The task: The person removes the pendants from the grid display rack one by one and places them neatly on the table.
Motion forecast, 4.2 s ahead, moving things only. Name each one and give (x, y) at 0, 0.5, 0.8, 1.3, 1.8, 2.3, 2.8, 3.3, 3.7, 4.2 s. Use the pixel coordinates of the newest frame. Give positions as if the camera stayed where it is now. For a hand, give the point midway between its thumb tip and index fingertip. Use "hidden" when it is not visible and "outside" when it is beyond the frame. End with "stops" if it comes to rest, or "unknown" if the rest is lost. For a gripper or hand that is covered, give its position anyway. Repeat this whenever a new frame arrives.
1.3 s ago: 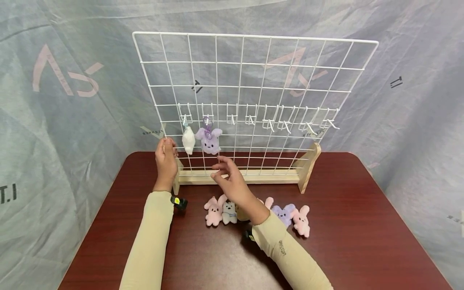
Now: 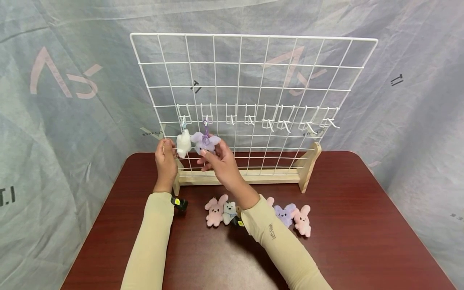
purple plush bunny pendant: (205, 143) (208, 143) (208, 145) (208, 144) (205, 153) (203, 161) (199, 169) (196, 174) (199, 176) (198, 181)
right hand: (204, 143) (204, 146) (205, 148) (207, 141) (203, 158) (202, 165) (199, 173) (201, 173) (199, 171) (198, 175)

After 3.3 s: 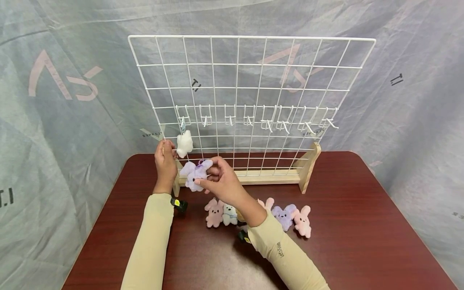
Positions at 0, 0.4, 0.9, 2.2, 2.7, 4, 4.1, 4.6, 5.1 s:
purple plush bunny pendant: (196, 176) (198, 177) (197, 182) (194, 194) (195, 200) (200, 211) stops
right hand: (200, 174) (198, 172) (198, 177) (197, 187) (199, 192) (204, 203) (204, 203) (207, 201) (207, 200)

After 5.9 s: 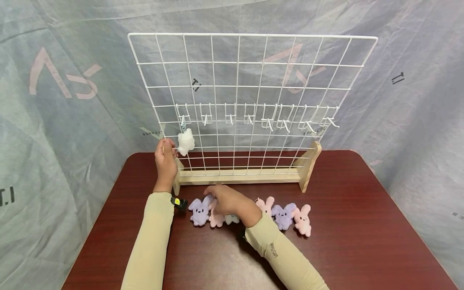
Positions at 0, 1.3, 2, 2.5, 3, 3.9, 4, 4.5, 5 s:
white plush bear pendant: (186, 142) (186, 142) (186, 142) (178, 148) (179, 150) (187, 161) (188, 162) (191, 172) (187, 186)
right hand: (211, 203) (194, 161) (185, 148) (174, 149) (174, 145) (181, 160) (182, 162) (187, 171) (184, 183)

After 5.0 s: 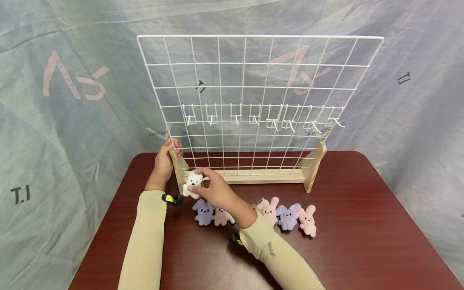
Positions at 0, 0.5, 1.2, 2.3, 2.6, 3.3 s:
white plush bear pendant: (193, 184) (190, 194) (188, 205) (190, 210) stops
right hand: (190, 181) (189, 189) (188, 200) (191, 203) stops

